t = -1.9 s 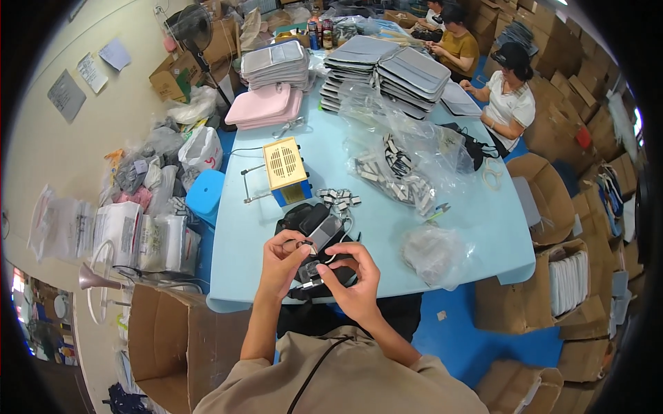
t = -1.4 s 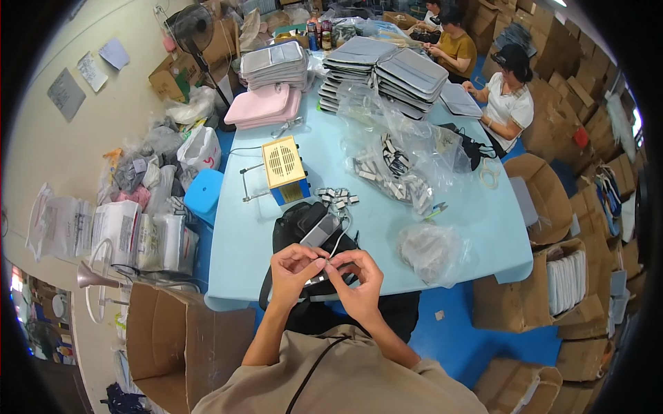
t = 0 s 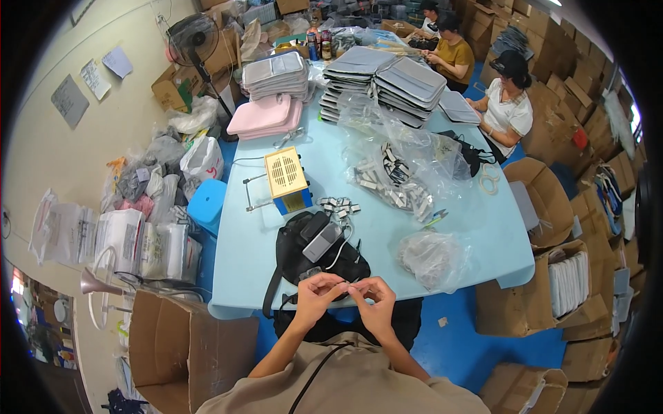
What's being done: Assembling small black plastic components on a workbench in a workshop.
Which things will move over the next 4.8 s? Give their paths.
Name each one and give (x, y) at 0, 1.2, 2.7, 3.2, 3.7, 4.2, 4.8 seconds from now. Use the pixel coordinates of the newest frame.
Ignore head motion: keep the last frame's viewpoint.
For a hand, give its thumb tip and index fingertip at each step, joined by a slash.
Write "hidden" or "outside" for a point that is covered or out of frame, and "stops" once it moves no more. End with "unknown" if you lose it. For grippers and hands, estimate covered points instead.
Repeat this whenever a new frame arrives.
small gray and black strap tab: hidden hidden (397, 159) (378, 282) (366, 293) (370, 296) (366, 300)
small metal zipper slider: hidden hidden (437, 276) (388, 272) (375, 288) hidden hidden
left hand: (343, 287)/(342, 280) (398, 173)/(398, 170) (398, 165)/(395, 161) (372, 283)/(374, 277) (356, 294)/(357, 287) (360, 297)/(360, 292) (360, 297)/(363, 292)
right hand: (351, 288)/(358, 286) (418, 263)/(420, 252) (435, 279)/(439, 274) (392, 275)/(391, 270) (380, 289)/(379, 284) (381, 295)/(379, 289) (374, 299)/(375, 292)

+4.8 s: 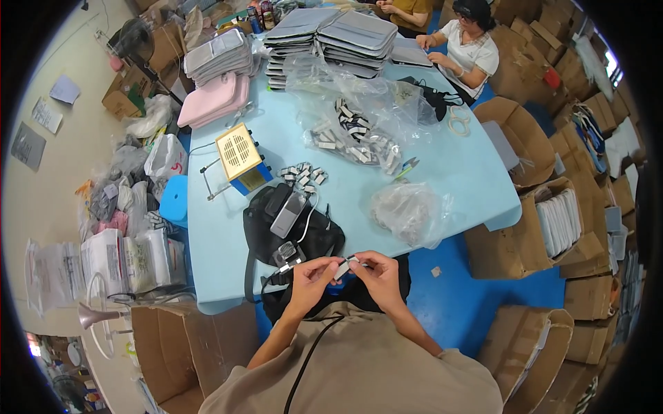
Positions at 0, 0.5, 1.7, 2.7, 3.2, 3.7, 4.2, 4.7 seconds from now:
small gray and black strap tab: (343, 269) (345, 274) (341, 269) (195, 192) (207, 188) stops
left hand: (336, 267)/(339, 260) (343, 277)/(341, 267) (340, 274)/(342, 263) (195, 187)/(194, 188) (205, 184)/(206, 185) stops
right hand: (351, 266)/(351, 258) (350, 269)/(350, 264) (348, 273)/(349, 265) (359, 250)/(354, 257) stops

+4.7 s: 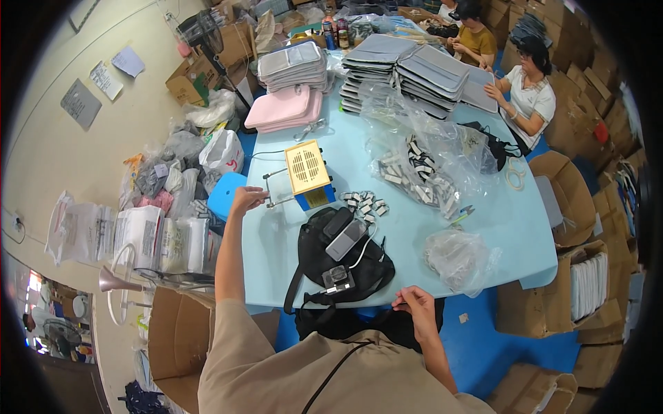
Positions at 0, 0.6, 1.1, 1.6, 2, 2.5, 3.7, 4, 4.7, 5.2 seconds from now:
small gray and black strap tab: (265, 195) (271, 206) (346, 282) (360, 282) (358, 283) (365, 281) hidden hidden hidden hidden
small gray and black strap tab: hidden hidden hidden hidden hidden hidden hidden hidden (414, 162) (397, 298)
small metal zipper slider: hidden hidden hidden hidden hidden hidden hidden hidden (453, 267) (411, 290)
left hand: (268, 192)/(263, 190) (270, 206)/(267, 200) (343, 276)/(342, 267) (357, 283)/(356, 275) (355, 283)/(355, 277) (361, 283)/(360, 274) (386, 201)/(382, 183) (426, 177)/(429, 171) (414, 165)/(414, 162) (393, 298)/(396, 291)

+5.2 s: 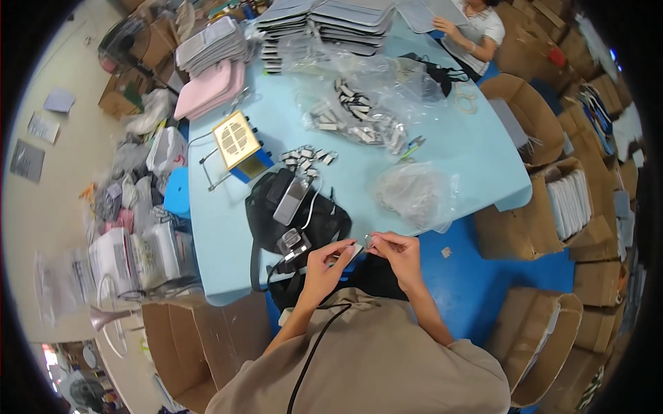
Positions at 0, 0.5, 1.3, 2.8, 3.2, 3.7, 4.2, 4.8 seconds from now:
small gray and black strap tab: (355, 250) (351, 259) (344, 264) (336, 261) (336, 253) (339, 254) (197, 190) (204, 178)
small metal zipper slider: (368, 239) (358, 252) hidden hidden hidden hidden hidden hidden
left hand: (351, 251)/(353, 244) (346, 258)/(347, 247) (344, 267)/(349, 245) (339, 267)/(336, 257) (337, 257)/(335, 248) (340, 258)/(338, 250) (199, 190)/(197, 187) (201, 176)/(202, 176)
right hand: (376, 239)/(373, 232) (360, 251)/(352, 248) (349, 259)/(350, 255) (345, 262)/(342, 254) (346, 256)/(346, 248) (350, 255)/(348, 248) (341, 252)/(340, 247) (333, 249)/(332, 244)

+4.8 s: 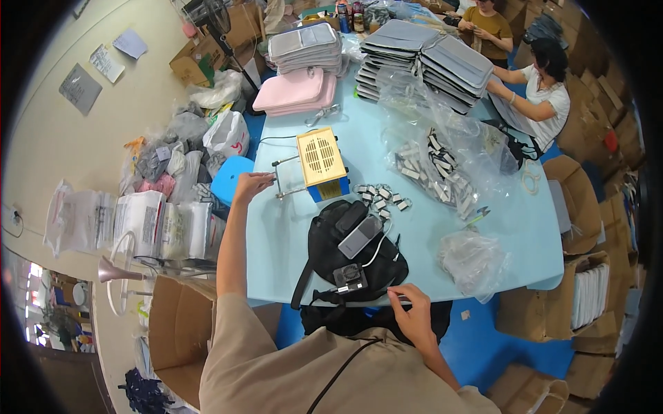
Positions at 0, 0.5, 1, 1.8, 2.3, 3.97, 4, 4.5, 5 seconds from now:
small gray and black strap tab: (272, 178) (274, 179) (274, 179) (274, 179) (274, 179) (362, 283) (362, 283) (369, 286) (387, 224)
left hand: (271, 176)/(271, 176) (273, 176)/(273, 176) (272, 177)/(272, 176) (273, 179)/(269, 175) (273, 178)/(269, 174) (358, 285)/(350, 277) (359, 286)/(350, 278) (365, 288)/(362, 281) (389, 228)/(391, 222)
right hand: (392, 294)/(392, 289) (393, 297)/(393, 292) (394, 296)/(394, 292) (394, 296)/(394, 291) (394, 296)/(394, 291) (367, 292)/(374, 281) (366, 293)/(373, 282) (370, 294)/(378, 284) (427, 284)/(432, 280)

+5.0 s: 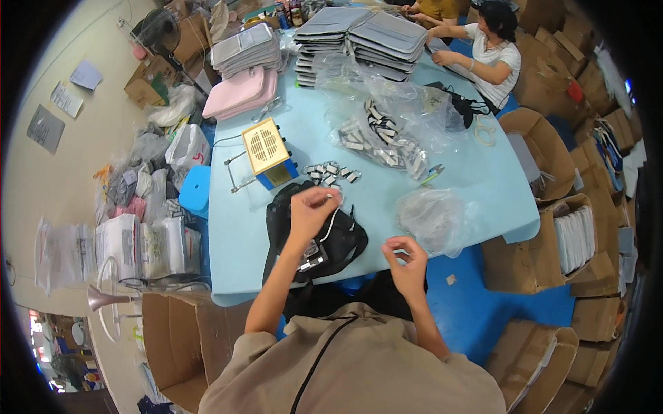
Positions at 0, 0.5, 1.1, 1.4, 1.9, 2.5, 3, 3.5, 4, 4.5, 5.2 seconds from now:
small gray and black strap tab: hidden hidden hidden hidden (378, 134) (372, 169) (354, 259) (361, 273) (363, 274) (357, 270) (364, 279)
small metal zipper slider: hidden hidden hidden hidden (430, 242) (433, 247) (366, 253) hidden hidden hidden hidden
left hand: (336, 199)/(337, 194) (389, 136)/(394, 132) (388, 136)/(386, 134) (384, 146)/(384, 139) (386, 137)/(375, 134) (372, 173)/(373, 175) (358, 261)/(357, 255) (358, 277)/(363, 266) (359, 279)/(358, 263) (357, 278)/(352, 267) (361, 282)/(356, 274)
right hand: (385, 247)/(389, 242) (432, 219)/(434, 213) (421, 226)/(418, 221) (430, 232)/(430, 224) (437, 238)/(439, 238) (442, 249)/(443, 250) (371, 255)/(375, 253) (367, 265)/(370, 261) (364, 266)/(367, 261) (359, 268)/(359, 265) (363, 274)/(366, 262)

